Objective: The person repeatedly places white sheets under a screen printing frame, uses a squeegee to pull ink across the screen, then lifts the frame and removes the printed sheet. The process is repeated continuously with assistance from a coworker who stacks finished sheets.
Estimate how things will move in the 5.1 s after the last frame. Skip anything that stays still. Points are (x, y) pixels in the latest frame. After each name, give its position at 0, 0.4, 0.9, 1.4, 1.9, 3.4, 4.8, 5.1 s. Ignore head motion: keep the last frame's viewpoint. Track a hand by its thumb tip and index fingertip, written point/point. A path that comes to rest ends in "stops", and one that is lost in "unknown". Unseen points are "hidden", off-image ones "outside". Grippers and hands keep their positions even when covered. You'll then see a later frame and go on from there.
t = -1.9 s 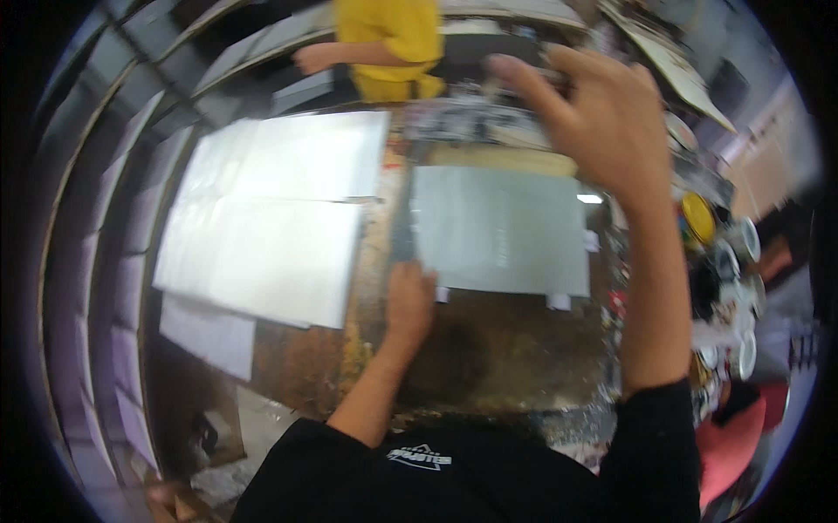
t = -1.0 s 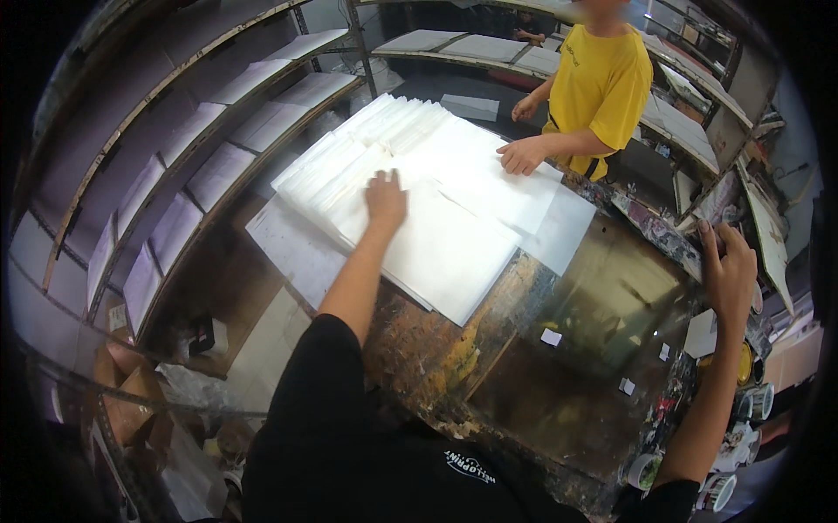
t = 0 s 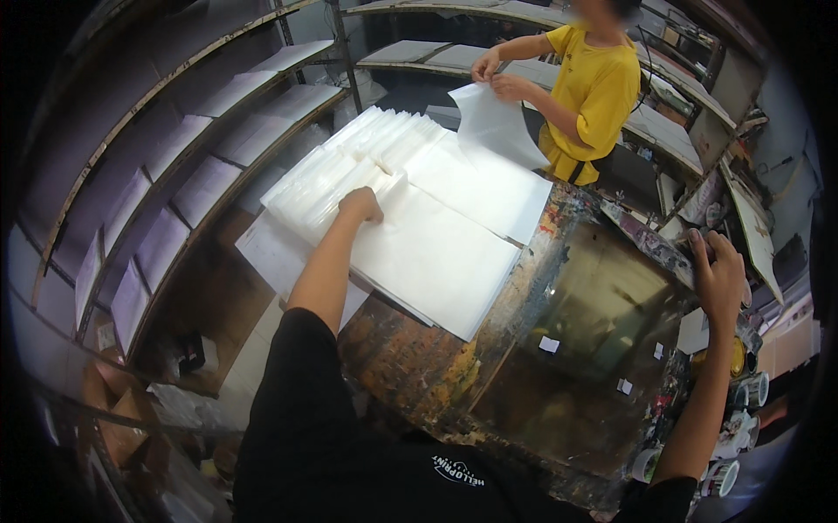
screen printing frame with green mesh: (661, 246) (660, 250) (659, 250) (660, 250) (659, 251) (700, 263) stops
bundle of white plastic sheets: (426, 255) (419, 248) (412, 244) (408, 242) (410, 245) (312, 77) (586, 303) (588, 304)
left hand: (374, 221)/(367, 212) (366, 209)/(365, 204) (357, 197)/(351, 188) (353, 205)/(335, 180) (354, 200)/(343, 181) (326, 32)/(313, 35) (544, 261)/(534, 260) (548, 266)/(535, 262)
right hand: (695, 234)/(709, 256) (693, 236)/(707, 255) (695, 237)/(707, 256) (692, 235)/(706, 254) (695, 234)/(710, 256) (679, 201)/(692, 224) (701, 186)/(709, 221) (699, 185)/(709, 225)

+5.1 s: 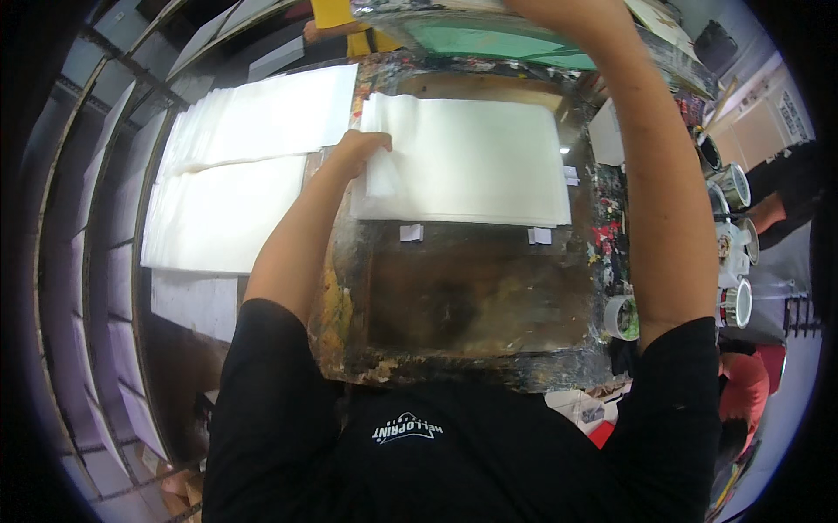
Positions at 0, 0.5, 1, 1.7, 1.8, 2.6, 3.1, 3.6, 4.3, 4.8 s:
screen printing frame with green mesh: (524, 37) (524, 36) (528, 38) (532, 37) (527, 39) (532, 36) (529, 38) (537, 45) (547, 49) (545, 48)
left hand: (389, 148)/(379, 150) (387, 150)/(375, 154) (394, 132)/(384, 136) (492, 231)/(510, 191) (499, 226)/(510, 196) (518, 130)/(491, 90) (514, 135)/(499, 103) (503, 225)/(505, 209) (504, 221)/(504, 206) (492, 227)/(496, 217)

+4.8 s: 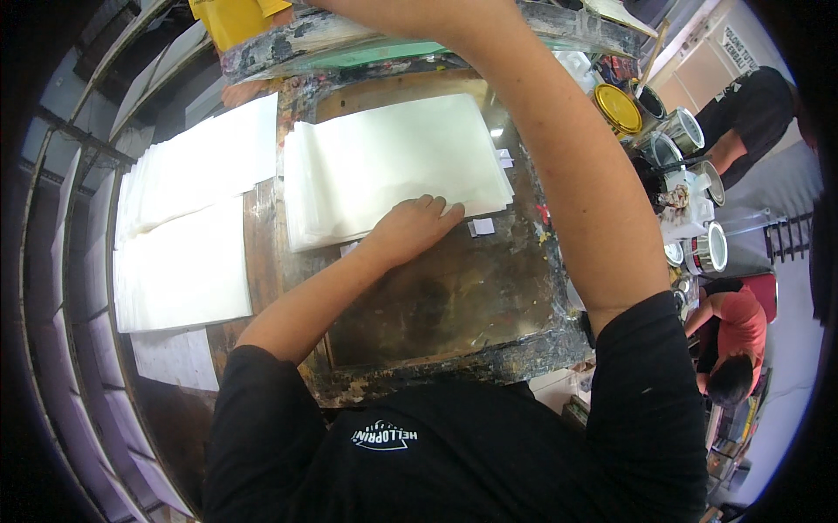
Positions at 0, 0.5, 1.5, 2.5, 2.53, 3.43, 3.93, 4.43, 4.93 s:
screen printing frame with green mesh: (429, 37) (426, 39) (426, 40) (418, 19) (417, 18) (413, 22) (416, 25) (391, 36) (422, 35)
left hand: (434, 227)/(437, 216) (428, 232)/(436, 216) (439, 233)/(447, 221) (446, 122)/(424, 106) (446, 121)/(425, 103) (497, 200)/(493, 146) (506, 198)/(504, 144) (506, 199)/(500, 146) (386, 116)/(364, 102)
right hand: outside/(394, 4) outside/(396, 5) outside/(393, 8) outside outside outside outside outside outside

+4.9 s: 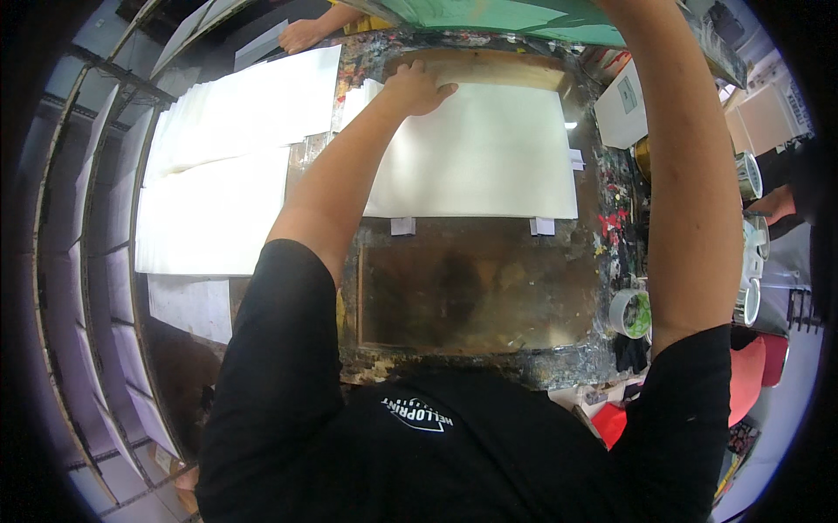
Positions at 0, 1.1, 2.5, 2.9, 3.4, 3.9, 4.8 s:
screen printing frame with green mesh: (537, 13) (533, 16) outside (530, 9) (530, 19) (543, 21) (519, 121)
bundle of white plastic sheets: (456, 150) (454, 151) (458, 152) (459, 151) (462, 150) (462, 152) (382, 149)
left hand: (456, 88)/(433, 69) (390, 219)/(393, 202) (409, 109)/(406, 86) (412, 146)/(410, 124) (389, 220)/(389, 210) (501, 88)/(483, 72) (444, 215)/(401, 161)
right hand: outside outside outside outside outside outside (490, 163)/(495, 130)

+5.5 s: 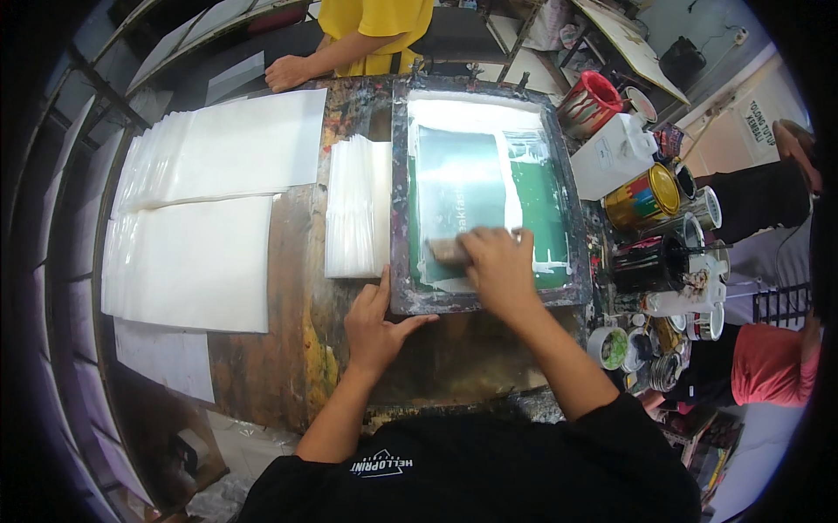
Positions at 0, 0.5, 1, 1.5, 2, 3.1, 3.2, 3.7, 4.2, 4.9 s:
screen printing frame with green mesh: (484, 196) (480, 193) (490, 196) (561, 109) (555, 89) (563, 92) (564, 90) (566, 91) (558, 86) (558, 94)
wooden squeegee: (456, 250) (456, 98) (467, 253) (495, 26) hidden hidden hidden hidden hidden hidden
translucent plastic sheet: hidden hidden hidden (499, 225) (483, 221) (303, 198) stops
left hand: (430, 319)/(388, 267) (432, 318)/(382, 262) (433, 304)/(383, 254) (454, 293)/(402, 239) (464, 293)/(398, 245) (504, 261)/(492, 225) (501, 258)/(491, 224) (492, 247)/(489, 219) (504, 260)/(498, 226) (506, 273)/(509, 244)
right hand: (476, 263)/(464, 240) (458, 111)/(452, 98) (469, 259)/(484, 236) (461, 18)/(522, 56) outside/(538, 53) outside/(532, 25) outside/(528, 19) outside/(518, 26) outside/(521, 15) outside/(539, 41)

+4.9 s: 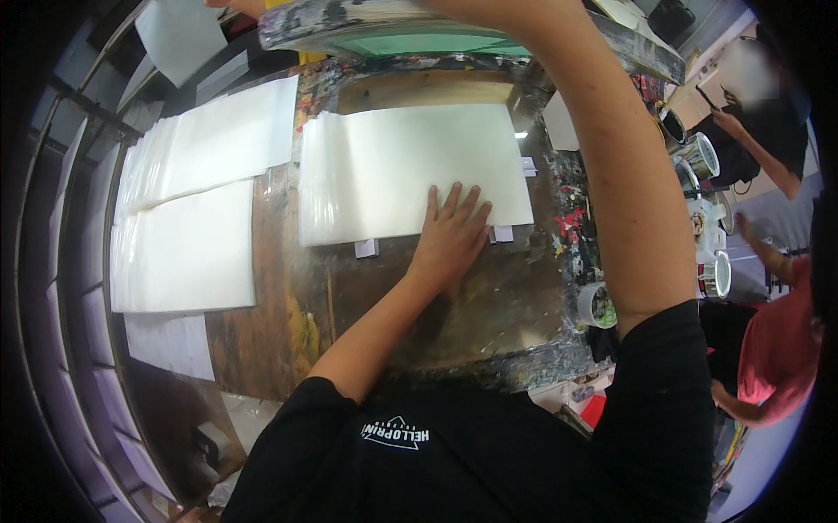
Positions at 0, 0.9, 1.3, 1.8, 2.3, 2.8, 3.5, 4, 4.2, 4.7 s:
screen printing frame with green mesh: (465, 33) (455, 155) (449, 158) (449, 152) (471, 110) (451, 46) (475, 37) (475, 54) (461, 129) (448, 154)
wooden squeegee: hidden (429, 227) (420, 144) (419, 128) (414, 97) outside outside outside (418, 143) (428, 206)
translucent plastic sheet: hidden hidden hidden hidden (430, 199) (422, 170) (229, 192) (207, 204) stops
left hand: (483, 231)/(484, 202) (410, 269)/(356, 218) (410, 283)/(355, 229) (408, 277)/(354, 228) (400, 208)/(338, 159) (435, 259)/(367, 217) (306, 200)/(279, 173) (416, 185)/(349, 133) (403, 209)/(357, 152) (413, 280)/(358, 230)
right hand: outside (452, 237)/(439, 218) (430, 155)/(421, 139) (427, 138)/(425, 123) (370, 105)/(442, 80) outside/(454, 9) outside (346, 1)/(440, 15) (401, 157)/(433, 114) (443, 217)/(434, 195)

